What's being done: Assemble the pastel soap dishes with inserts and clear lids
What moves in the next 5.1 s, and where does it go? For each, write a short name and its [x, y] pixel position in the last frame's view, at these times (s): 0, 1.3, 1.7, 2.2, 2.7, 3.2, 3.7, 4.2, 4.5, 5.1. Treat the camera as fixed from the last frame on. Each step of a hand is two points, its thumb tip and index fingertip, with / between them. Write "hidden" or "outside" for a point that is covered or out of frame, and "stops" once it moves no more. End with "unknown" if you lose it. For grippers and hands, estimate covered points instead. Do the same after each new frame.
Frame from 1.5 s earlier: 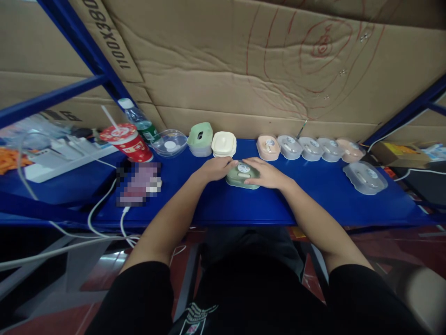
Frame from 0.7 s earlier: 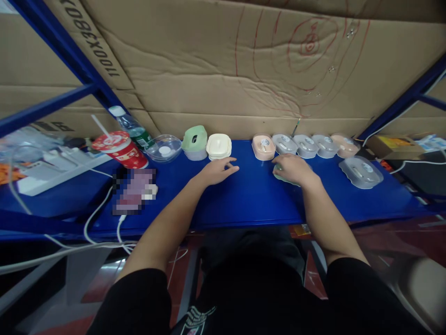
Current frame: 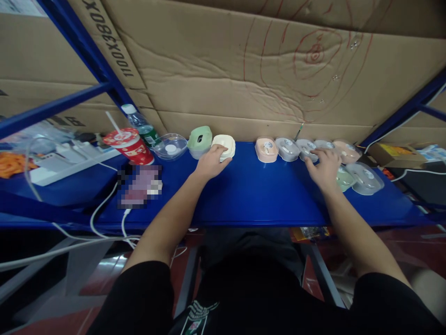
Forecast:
cream soap dish insert: [224, 146] [244, 177] [244, 178] [245, 180] [245, 180] hidden hidden hidden hidden hidden
green soap dish shell: [200, 139] [200, 139] [201, 138] [226, 138] [245, 163] [244, 177] stops
clear lid with sticker: [170, 146] [170, 146] [170, 146] [170, 146] [170, 146] [170, 146] [173, 145] [172, 136] [205, 127] [246, 163]
left hand: [230, 160]/[228, 151] [230, 160]/[228, 158] [207, 150]/[202, 144] [214, 140]/[209, 137] [231, 154]/[223, 167] [236, 168]/[225, 175] [182, 154]/[179, 153] [174, 145]/[169, 142] [193, 131]/[189, 128] [239, 160]/[236, 152]
right hand: [308, 157]/[310, 152] [254, 169]/[257, 172] [254, 172]/[255, 168] [255, 162]/[258, 153] [266, 159]/[269, 171] [258, 171]/[262, 180] [252, 171]/[261, 181] [251, 171]/[263, 181] [256, 160]/[262, 167] [253, 160]/[260, 177]

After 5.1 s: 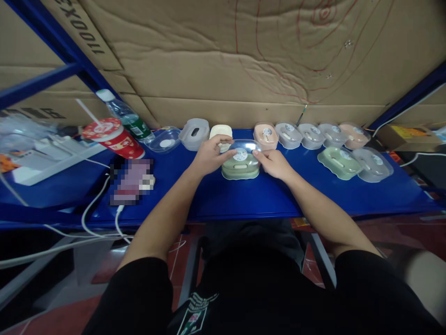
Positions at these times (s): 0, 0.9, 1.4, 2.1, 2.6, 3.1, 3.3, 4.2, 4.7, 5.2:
green soap dish shell: [240, 167] [247, 168] [274, 161] [308, 164] stops
clear lid with sticker: [241, 154] [245, 162] [272, 157] [309, 160] stops
cream soap dish insert: [221, 134] [221, 134] [221, 134] [221, 142] [248, 163] [232, 181] [238, 179] [244, 176] stops
gray soap dish shell: [195, 133] [195, 133] [195, 133] [195, 133] [195, 133] [195, 133] [195, 133] [198, 132] [218, 117] [245, 152]
left hand: [235, 150]/[232, 141] [238, 157]/[238, 149] [231, 153]/[236, 143] [222, 154]/[228, 147] [239, 175]/[244, 166] [236, 167]/[232, 162] [232, 158]/[226, 159] [201, 145]/[195, 139] [213, 137]/[204, 130] [229, 135]/[229, 140]
right hand: [250, 149]/[259, 168] [257, 155]/[269, 163] [250, 173]/[252, 170] [250, 158]/[262, 165] [287, 126]/[288, 141] [244, 182]/[243, 171] [250, 172]/[247, 166] [254, 163]/[255, 160] [255, 156]/[256, 144] [259, 148]/[267, 153]

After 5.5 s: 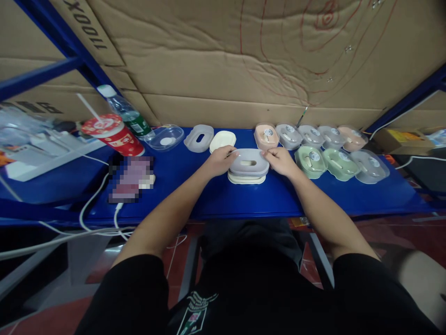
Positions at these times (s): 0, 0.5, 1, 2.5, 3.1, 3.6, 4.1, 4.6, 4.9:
gray soap dish shell: [248, 163] [245, 166] [245, 166] [245, 166] [242, 167] [267, 169] [281, 161] [287, 160] [287, 160]
clear lid with sticker: [166, 138] [166, 138] [169, 136] [245, 161] [242, 162] [267, 163] [281, 156] [287, 157] [287, 157]
cream soap dish insert: [223, 140] [223, 140] [223, 140] [223, 140] [223, 140] [223, 140] [225, 140] [237, 159] [235, 160]
left hand: [239, 153]/[239, 156] [226, 144]/[223, 138] [178, 144]/[175, 144] [239, 154]/[237, 155] [236, 152]/[234, 159] [255, 174]/[253, 154] [233, 158]/[229, 150] [236, 161]/[228, 165] [216, 147]/[213, 142]
right hand: [258, 153]/[270, 164] [256, 156]/[267, 168] [254, 159]/[266, 167] [253, 155]/[265, 167] [251, 157]/[265, 166] [257, 156]/[263, 151] [272, 163]/[266, 162] [240, 171]/[238, 154] [242, 173]/[242, 157]

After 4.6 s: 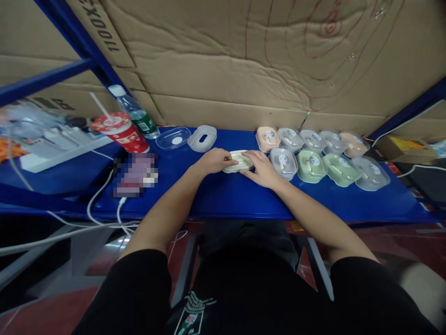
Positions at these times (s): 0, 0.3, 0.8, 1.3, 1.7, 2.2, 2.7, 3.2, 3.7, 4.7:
gray soap dish shell: [203, 139] [204, 136] [217, 134] [236, 141] [235, 164] stops
clear lid with sticker: [174, 139] [174, 139] [174, 139] [174, 139] [174, 139] [174, 139] [173, 136] [229, 130] [235, 155] [237, 159]
left hand: [237, 163]/[229, 167] [218, 149]/[216, 144] [212, 142]/[210, 140] [227, 143]/[225, 135] [232, 152]/[233, 150] [232, 155]/[231, 157] [191, 145]/[185, 144] [219, 140]/[217, 132] [227, 142]/[230, 143] [228, 147]/[228, 155]
right hand: [240, 173]/[239, 157] [242, 175]/[243, 159] [241, 173]/[243, 156] [250, 156]/[257, 138] [248, 161]/[255, 170] [246, 158]/[254, 172] [246, 160]/[256, 172] [251, 155]/[257, 146] [248, 157]/[255, 168] [249, 153]/[253, 170]

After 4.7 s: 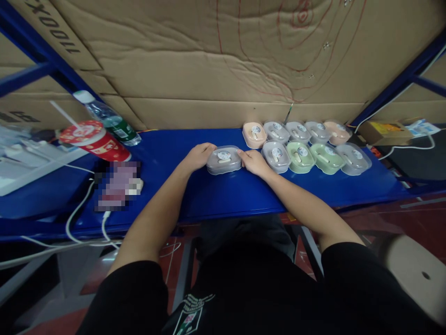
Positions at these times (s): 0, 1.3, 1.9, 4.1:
gray soap dish shell: [224, 162] [225, 163] [224, 162] [231, 148]
clear lid with sticker: [224, 157] [224, 158] [225, 158] [233, 143]
right hand: [236, 150]/[242, 166] [236, 151]/[243, 165] [232, 162]/[241, 170] [342, 138]/[352, 143]

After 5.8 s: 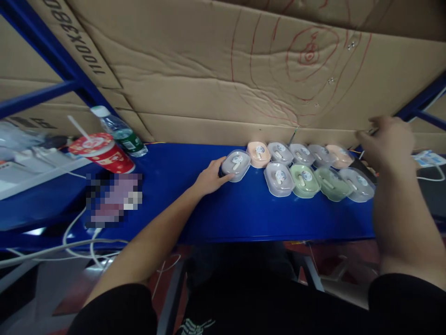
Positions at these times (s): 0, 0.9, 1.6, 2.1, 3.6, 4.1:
clear lid with sticker: [236, 163] [235, 165] [235, 164] [225, 150] [173, 152] [172, 152]
left hand: [232, 175]/[226, 157] [231, 182]/[223, 157] [231, 179]/[228, 172] [217, 157]/[214, 152] [182, 161]/[180, 158] [213, 162]/[213, 166]

